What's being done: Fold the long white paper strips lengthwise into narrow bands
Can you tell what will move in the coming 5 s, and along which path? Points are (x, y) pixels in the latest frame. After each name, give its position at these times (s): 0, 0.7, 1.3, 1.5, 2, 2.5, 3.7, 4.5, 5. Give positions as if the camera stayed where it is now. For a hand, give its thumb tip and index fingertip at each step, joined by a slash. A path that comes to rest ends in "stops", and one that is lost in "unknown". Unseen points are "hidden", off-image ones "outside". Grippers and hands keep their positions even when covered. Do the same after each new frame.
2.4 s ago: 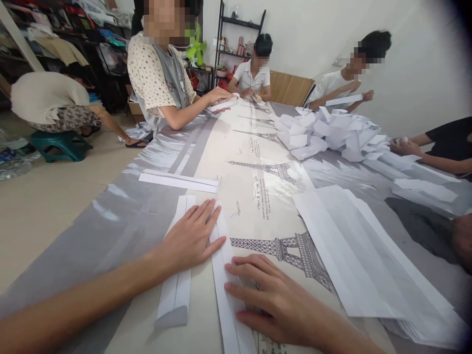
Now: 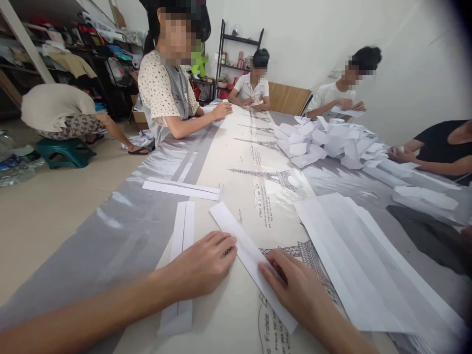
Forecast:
long white paper strip: (251, 261) (247, 257) (242, 250) (241, 251) (241, 250) (241, 252) (234, 275) stops
left hand: (224, 256)/(235, 257) (223, 253)/(236, 243) (224, 248)/(239, 239) (222, 247)/(235, 238) (218, 243)/(231, 237) (215, 247)/(233, 239) (225, 261)/(234, 259) (226, 265)/(232, 255) (226, 263)/(230, 252)
right hand: (264, 264)/(274, 276) (270, 270)/(251, 255) (270, 287)/(248, 257) (281, 292)/(251, 260) (280, 297)/(247, 263) (274, 293)/(246, 262) (250, 284)/(234, 268) (246, 283)/(231, 266) (246, 285)/(232, 266)

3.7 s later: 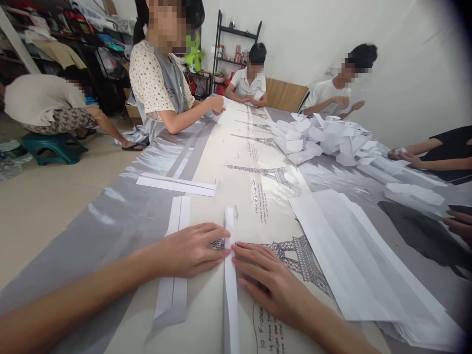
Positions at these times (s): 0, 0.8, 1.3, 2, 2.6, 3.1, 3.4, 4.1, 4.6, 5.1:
long white paper strip: (230, 270) (230, 271) (230, 272) (231, 273) (230, 275) (231, 276) (230, 278) (231, 273) (228, 263) (230, 257)
left hand: (221, 257)/(230, 254) (222, 261)/(228, 250) (222, 259)/(226, 247) (226, 252)/(230, 244) (234, 265)/(240, 234) (235, 253)/(237, 231) (235, 248)/(236, 229) (233, 240)/(234, 226) (230, 245)/(223, 214) (229, 237)/(217, 210)
right hand: (246, 279)/(230, 263) (242, 278)/(227, 261) (241, 280)/(228, 261) (240, 282)/(225, 263) (241, 280)/(228, 269) (241, 280)/(226, 264) (241, 281)/(226, 266) (244, 285)/(227, 274) (249, 286)/(224, 281) (248, 286)/(230, 271)

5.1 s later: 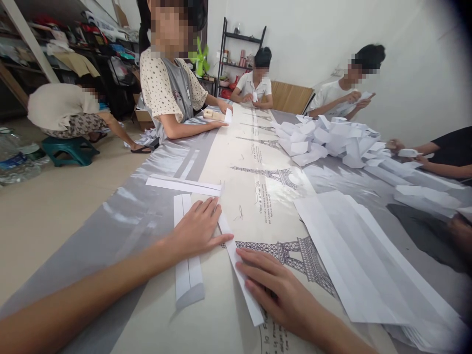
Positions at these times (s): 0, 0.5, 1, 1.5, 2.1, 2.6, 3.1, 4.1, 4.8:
left hand: (234, 236)/(222, 210) (233, 239)/(222, 210) (239, 239)/(222, 209) (239, 242)/(222, 208) (239, 241)/(225, 211) (246, 258)/(227, 222) (248, 266)/(229, 223) (246, 268)/(227, 222) (233, 268)/(235, 269)
right hand: (252, 283)/(235, 267) (248, 292)/(234, 270) (249, 290)/(234, 273) (249, 294)/(233, 270) (253, 290)/(238, 280) (258, 309)/(240, 296) (267, 316)/(244, 310) (282, 334)/(271, 339) (256, 285)/(254, 283)

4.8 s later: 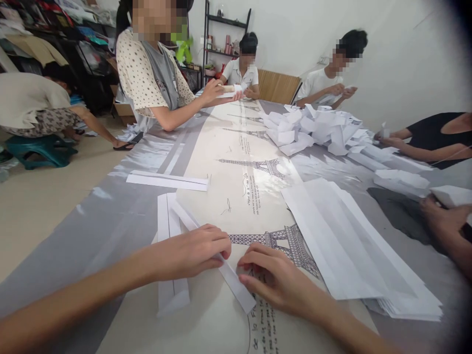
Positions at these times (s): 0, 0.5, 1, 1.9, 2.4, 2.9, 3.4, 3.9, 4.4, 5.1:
long white paper strip: (212, 252) (211, 263) (207, 268) (206, 266) (211, 269) (221, 263) (226, 247) (227, 237) (231, 230) (231, 234)
left hand: (220, 263)/(222, 264) (234, 262)/(220, 275) (233, 270)/(215, 286) (235, 262)/(220, 276) (233, 263)/(217, 275) (227, 254)/(211, 267) (216, 240)/(194, 246) (200, 228)/(183, 236) (200, 234)/(211, 223) (195, 225)/(195, 228)
right hand: (244, 277)/(241, 275) (249, 269)/(245, 279) (246, 273)/(243, 286) (249, 262)/(260, 283) (248, 266)/(252, 279) (250, 259)/(255, 272) (261, 242)/(266, 257) (265, 231)/(271, 248) (259, 236)/(251, 228) (264, 238)/(260, 244)

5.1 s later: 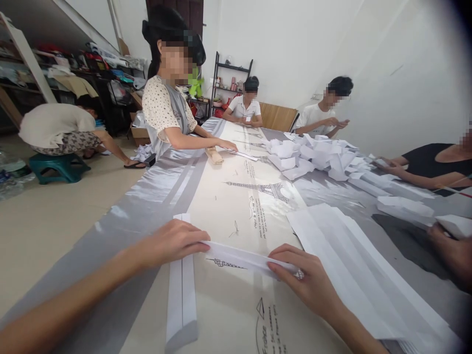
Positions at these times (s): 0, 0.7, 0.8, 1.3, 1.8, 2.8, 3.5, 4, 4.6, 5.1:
long white paper strip: (242, 258) (235, 269) (236, 264) (236, 263) (232, 276) (227, 266) (226, 262) (226, 255) (226, 256) (224, 249)
folded white paper band: (181, 280) (181, 280) (181, 280) (181, 280) (190, 270) (206, 258) (205, 260) (206, 259) (206, 261) (204, 251)
left hand: (208, 246)/(206, 249) (206, 232)/(199, 248) (206, 234)/(202, 242) (204, 221)/(203, 212) (206, 240)/(205, 227) (224, 232)/(219, 216) (225, 234)/(221, 218) (224, 234)/(220, 218) (224, 225)/(228, 228) (223, 323)/(229, 307)
right hand: (274, 263)/(270, 270) (270, 278)/(261, 269) (269, 276)/(261, 267) (269, 291)/(257, 277) (266, 301)/(242, 302) (240, 320)/(227, 311) (237, 316)/(225, 316) (233, 296)/(227, 297) (233, 295)/(230, 287) (241, 293)/(236, 301)

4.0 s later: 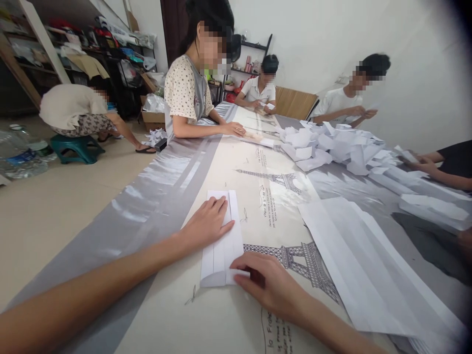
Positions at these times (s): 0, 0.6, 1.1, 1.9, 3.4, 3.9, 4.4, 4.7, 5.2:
long white paper strip: (233, 239) (235, 239) (234, 232) (243, 231) (241, 234) (240, 233) (247, 261) (248, 234) (205, 180)
folded white paper band: (214, 241) (215, 242) (213, 233) (210, 232) (208, 231) (209, 228) (222, 297) stops
wide white paper sheet: (355, 264) (355, 264) (355, 264) (355, 264) (355, 264) (355, 264) (355, 264) (351, 252) (304, 254)
left hand: (232, 220)/(228, 204) (235, 209)/(238, 213) (229, 300)/(236, 286) (227, 281)/(241, 265) (230, 301)/(237, 285) (235, 316)/(248, 288) (225, 237)/(231, 231) (223, 233)/(224, 228) (189, 178)/(189, 179)
right hand: (239, 277)/(233, 277) (240, 276)/(237, 269) (247, 274)/(243, 282) (250, 295)/(242, 278) (256, 295)/(249, 287) (256, 282)/(253, 283) (296, 250)/(292, 244) (329, 244)/(320, 247) (321, 229)/(307, 219)

